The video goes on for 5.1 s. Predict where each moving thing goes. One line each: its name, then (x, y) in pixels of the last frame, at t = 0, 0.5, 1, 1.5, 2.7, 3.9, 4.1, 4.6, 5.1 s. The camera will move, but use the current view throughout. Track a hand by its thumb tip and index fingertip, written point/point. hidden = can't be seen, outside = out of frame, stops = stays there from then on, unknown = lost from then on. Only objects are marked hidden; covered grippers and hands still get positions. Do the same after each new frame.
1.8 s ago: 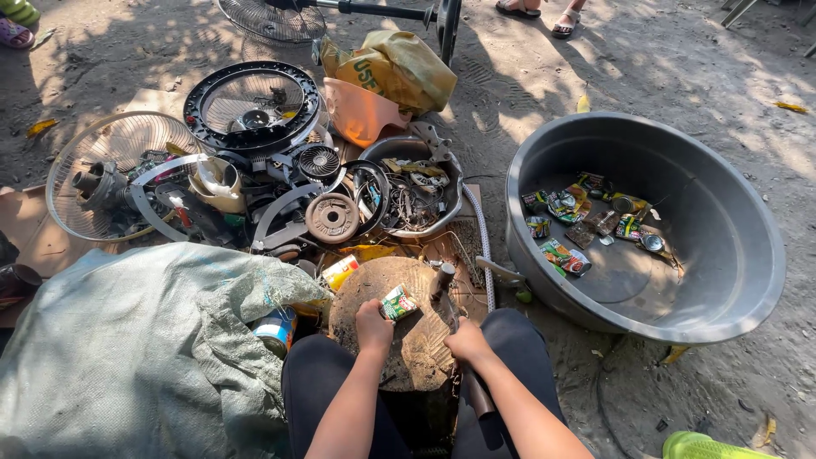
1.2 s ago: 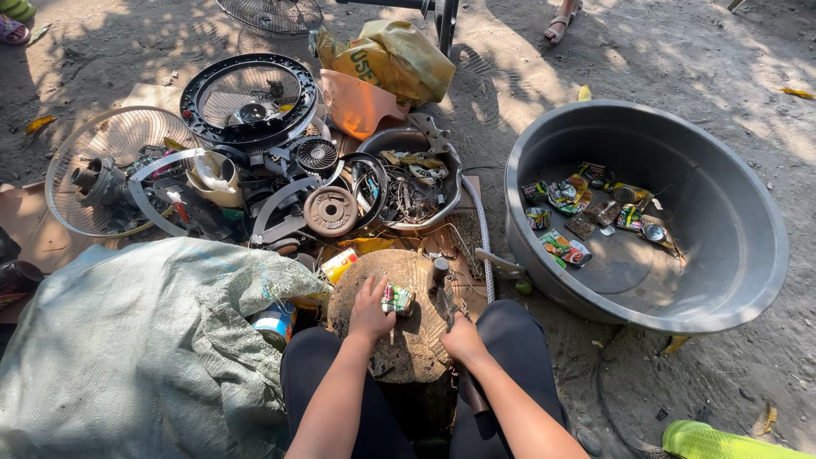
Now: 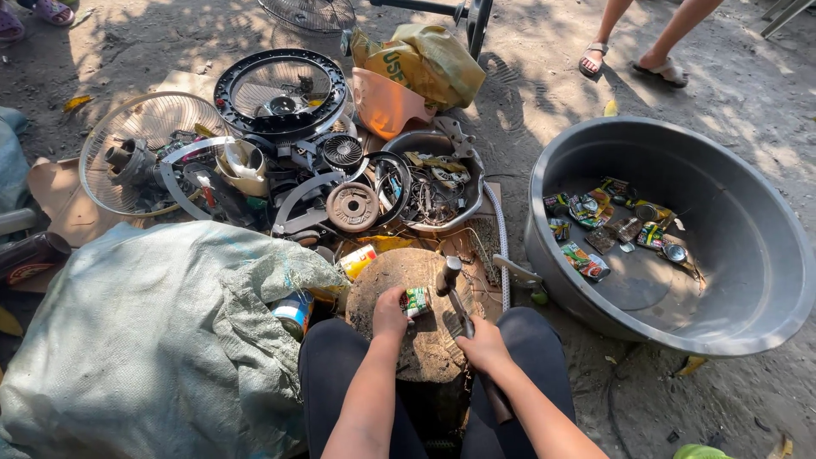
left hand: (414, 322)/(404, 290) (410, 319)/(402, 290) (407, 320)/(402, 291) (413, 324)/(403, 293) (410, 321)/(403, 291) (413, 321)/(403, 290) (404, 318)/(401, 291) (419, 299)/(405, 311) (404, 310)/(410, 284)

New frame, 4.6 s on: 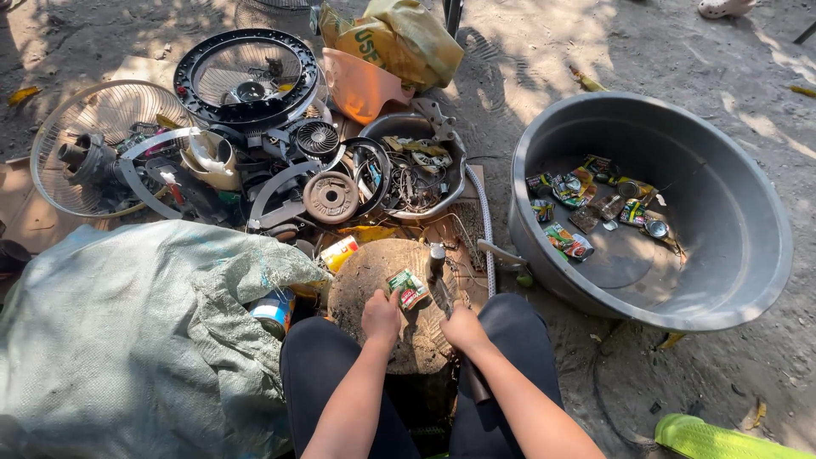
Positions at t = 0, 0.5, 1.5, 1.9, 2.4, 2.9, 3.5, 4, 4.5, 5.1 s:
small green-labelled tin can: (408, 288) (406, 286) (399, 289) (399, 289) (404, 278) (404, 278) (404, 276) (403, 270) (400, 270) (397, 280)
hammer with dark handle: (449, 303) (447, 305) (431, 310) (427, 311) (439, 281) (435, 279) (434, 290) (453, 305) stops
left hand: (400, 291)/(387, 304) (386, 303)/(391, 276) (397, 305)/(385, 285) (395, 305)/(387, 288) (396, 295)/(385, 277) (392, 291)/(389, 282) (391, 292)/(389, 280) (392, 289)/(385, 280) (400, 285)/(385, 278) (390, 289)/(372, 277)
right hand: (442, 319)/(450, 316) (441, 318)/(447, 317) (424, 331)/(432, 332) (420, 327)/(427, 325) (428, 302)/(436, 304) (426, 302)/(434, 303) (427, 313)/(436, 314) (447, 323)/(455, 311) stops

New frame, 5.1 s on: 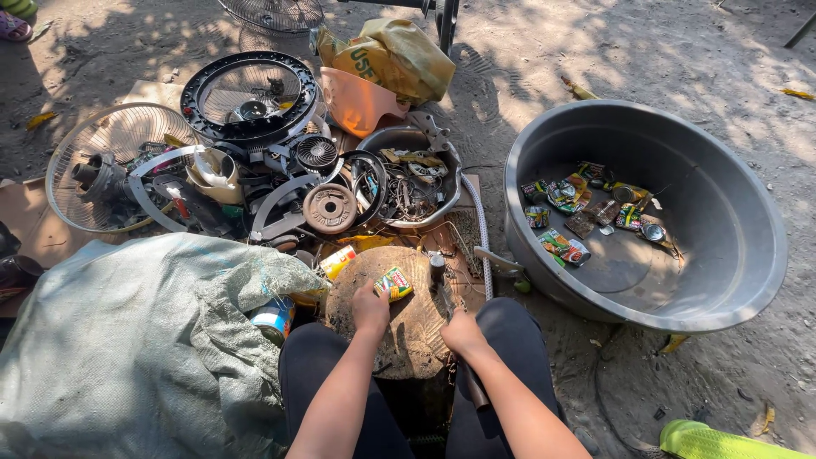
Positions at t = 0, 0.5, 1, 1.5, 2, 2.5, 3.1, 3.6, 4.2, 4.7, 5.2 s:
hammer with dark handle: (449, 307) (450, 312) (444, 277) (427, 299) (423, 305) (440, 293) (437, 270) (426, 285) (444, 290) (441, 303) (451, 297)
left hand: (388, 293)/(371, 283) (391, 293)/(385, 287) (385, 296)/(389, 290) (388, 296)/(389, 292) (388, 295)/(388, 291) (390, 294)/(389, 291) (388, 295)/(389, 293) (389, 296)/(388, 292) (390, 294)/(387, 292) (387, 294)/(386, 292) (366, 280)/(362, 272)
right hand: (445, 323)/(453, 319) (445, 328)/(454, 323) (435, 298)/(444, 291) (421, 320)/(427, 317) (424, 321)/(430, 318) (430, 314)/(437, 307) (425, 291)/(435, 288) (420, 310)/(428, 309) (434, 312)/(441, 314) (439, 324)/(445, 317) (441, 317)/(451, 315)

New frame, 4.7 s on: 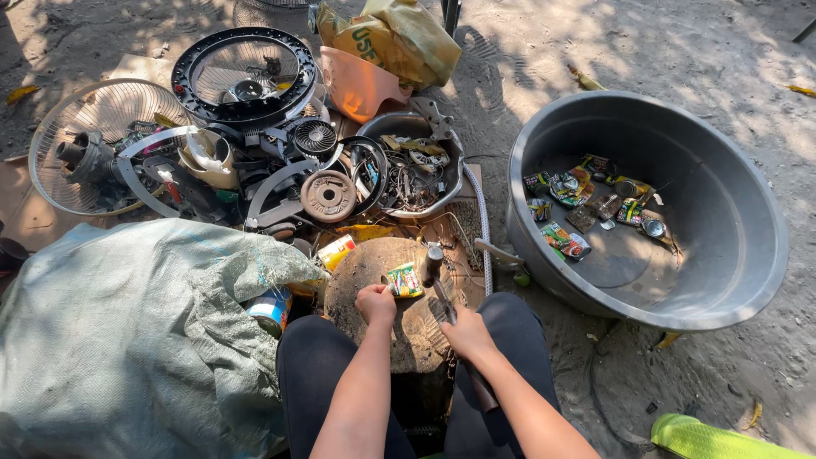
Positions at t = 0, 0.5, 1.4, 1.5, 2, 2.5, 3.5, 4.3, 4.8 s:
small green-labelled tin can: (404, 282) (401, 284) (396, 288) (397, 288) (398, 286) (404, 292) (408, 297) stops
hammer with dark handle: (445, 303) (454, 296) (453, 299) (454, 300) (455, 304) (454, 305) (431, 316) (437, 314) (436, 327)
left hand: (389, 291)/(387, 290) (368, 278)/(364, 269) (394, 318)/(389, 308) (390, 321)/(387, 309) (416, 301)/(394, 296) (382, 298)/(383, 284) (396, 298)/(391, 295) stops
right hand: (443, 325)/(449, 318) (444, 317)/(453, 315) (446, 319)/(454, 315) (447, 321)/(454, 317) (445, 324)/(451, 320) (443, 325)/(450, 321) (432, 336)/(437, 333) (432, 333)/(438, 330) (437, 350)/(442, 342)

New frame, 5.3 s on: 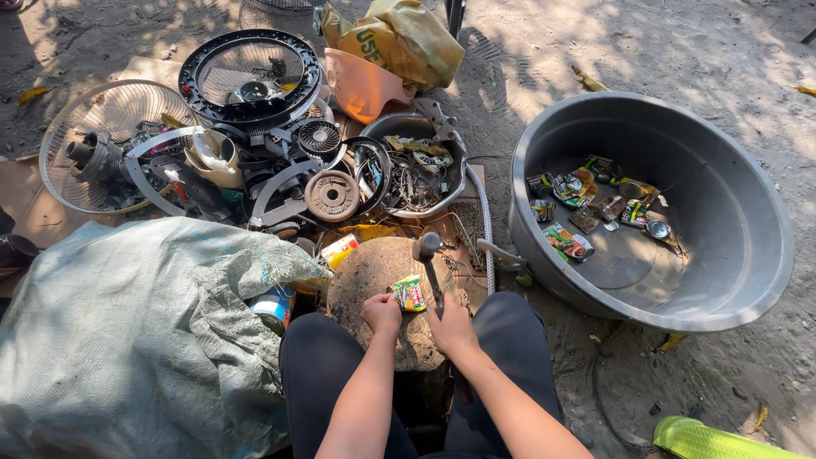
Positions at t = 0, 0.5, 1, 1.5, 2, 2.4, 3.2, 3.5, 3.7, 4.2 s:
hammer with dark handle: (436, 291) (451, 293) (447, 299) (438, 273) (437, 298) (431, 319) (433, 298) (447, 299) stops
left hand: (394, 298)/(392, 296) (391, 296)/(392, 295) (389, 288)/(388, 285) (389, 291)/(388, 288) (391, 291)/(389, 287) (390, 292)/(389, 289) (389, 293)/(389, 290) (389, 290)/(386, 288) (392, 288)/(386, 277) (392, 303)/(388, 273)
right hand: (431, 312)/(438, 310) (446, 311)/(452, 307) (447, 314)/(456, 309) (429, 291)/(439, 287) (432, 321)/(441, 321) (436, 342)/(439, 335) (431, 318)/(436, 312) (450, 317)/(456, 312) stops

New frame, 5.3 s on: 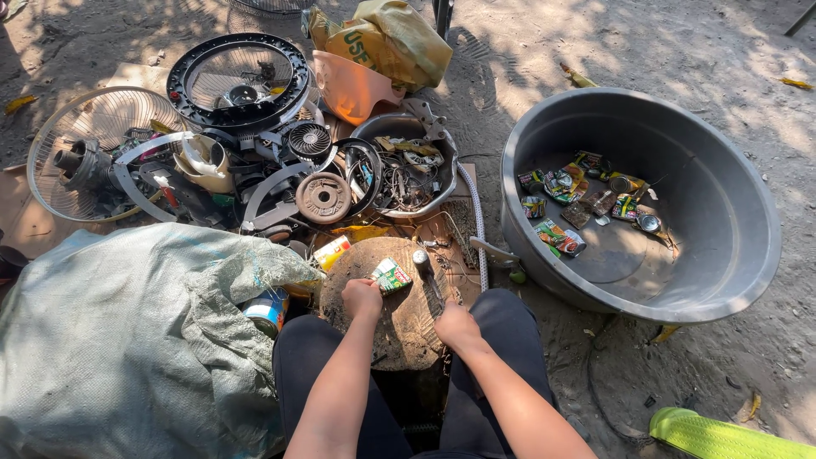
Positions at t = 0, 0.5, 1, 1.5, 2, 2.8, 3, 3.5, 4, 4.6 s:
hammer with dark handle: (436, 302) (436, 301) (432, 292) (417, 296) (423, 296) (450, 294) (441, 268) (416, 298) (412, 298) (436, 292)
right hand: (441, 316)/(447, 312) (441, 317)/(446, 311) (432, 313)/(436, 310) (414, 312)/(418, 306) (416, 313)/(424, 314) (448, 309)/(453, 301) (438, 292)/(440, 277) (414, 316)/(421, 310) (415, 317)/(422, 311) (436, 304)/(444, 301)

